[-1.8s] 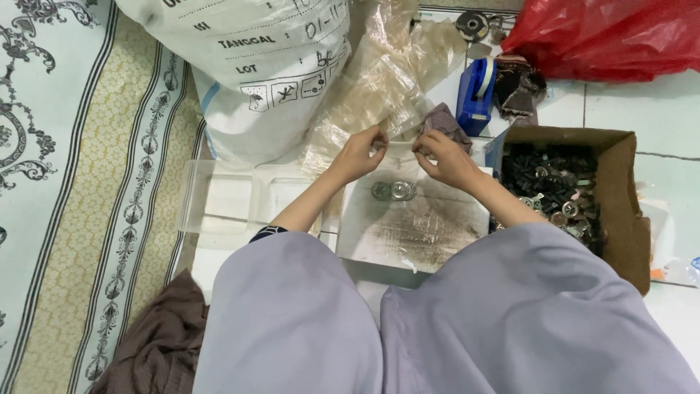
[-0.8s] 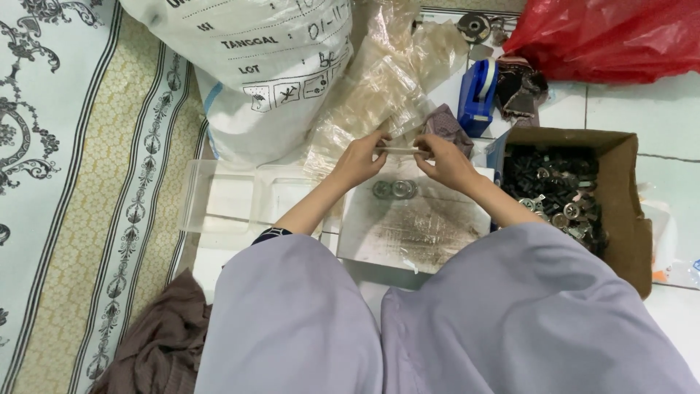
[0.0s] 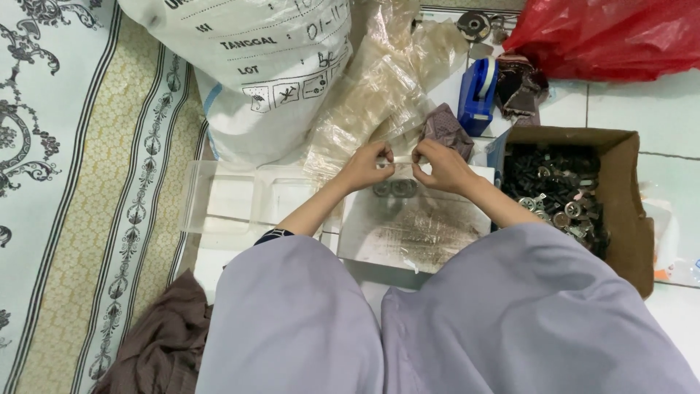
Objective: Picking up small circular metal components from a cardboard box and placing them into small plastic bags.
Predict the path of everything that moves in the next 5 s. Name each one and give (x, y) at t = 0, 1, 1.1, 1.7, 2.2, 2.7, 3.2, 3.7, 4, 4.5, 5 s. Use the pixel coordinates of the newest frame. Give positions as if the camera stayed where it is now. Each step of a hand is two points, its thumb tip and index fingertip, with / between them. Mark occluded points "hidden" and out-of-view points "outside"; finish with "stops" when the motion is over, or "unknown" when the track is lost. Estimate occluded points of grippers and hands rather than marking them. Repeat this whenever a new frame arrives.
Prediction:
small clear plastic bag of round metal parts: (398, 180) (402, 161) (406, 159) (413, 168) (408, 167) (406, 164) (412, 165) (413, 157) stops
left hand: (395, 169)/(389, 159) (399, 172)/(395, 146) (401, 171)/(400, 163) (402, 137)/(421, 152) (414, 146)/(418, 148) (418, 149)/(413, 142) (414, 134)/(419, 146) (403, 139)/(410, 148) (407, 144)/(410, 147) (411, 145)/(415, 149) (404, 145)/(408, 144)
right hand: (414, 164)/(416, 160) (419, 154)/(417, 149) (419, 153)/(418, 148) (440, 134)/(429, 135) (438, 147)/(423, 142) (420, 138)/(424, 132) (428, 149)/(422, 145) (429, 147)/(427, 133) (424, 144)/(423, 134) (433, 117)/(416, 120) (422, 147)/(421, 138)

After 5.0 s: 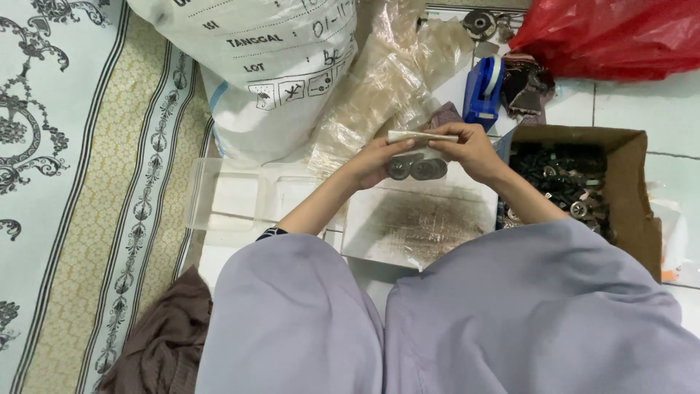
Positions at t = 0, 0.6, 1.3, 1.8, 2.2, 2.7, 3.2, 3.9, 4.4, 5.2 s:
left hand: (411, 144)/(414, 143) (404, 143)/(411, 137) (404, 137)/(403, 129) (405, 135)/(403, 131) (421, 154)/(417, 147) (423, 151)/(418, 146) stops
right hand: (429, 146)/(428, 137) (433, 144)/(421, 134) (427, 139)/(427, 136) (426, 142)/(425, 136) (427, 149)/(426, 145) (484, 117)/(495, 116) (490, 129)/(492, 132) (495, 121)/(497, 123) (496, 126)/(516, 118) (487, 139)/(488, 139)

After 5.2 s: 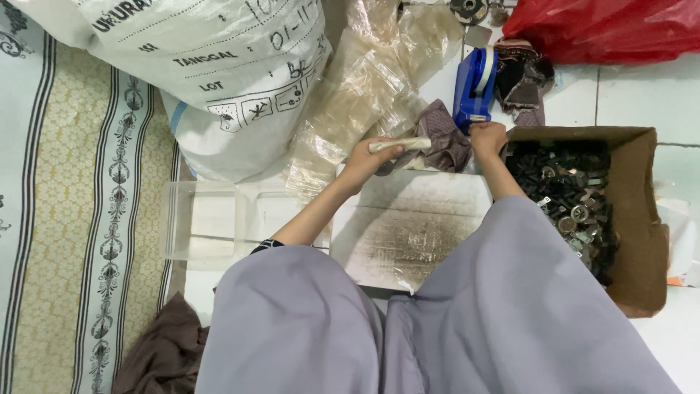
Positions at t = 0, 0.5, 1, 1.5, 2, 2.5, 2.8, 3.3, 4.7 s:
small clear plastic bag of round metal parts: (400, 150) (400, 150) (398, 149) (397, 152) (393, 161) (384, 166) stops
left hand: (403, 150)/(399, 144) (402, 152)/(398, 145) (403, 150)/(397, 142) (394, 144)/(391, 136) (392, 159)/(391, 149) (386, 161)/(383, 150) (387, 162)/(383, 152) (387, 163)/(384, 151) (394, 168)/(389, 154)
right hand: (475, 128)/(476, 127) (473, 126)/(471, 131) (457, 138)/(459, 135) (415, 162)/(412, 155) (414, 170)/(406, 161) (404, 186)/(396, 163) (409, 182)/(402, 170) (402, 192)/(396, 144) (394, 163)/(412, 141)

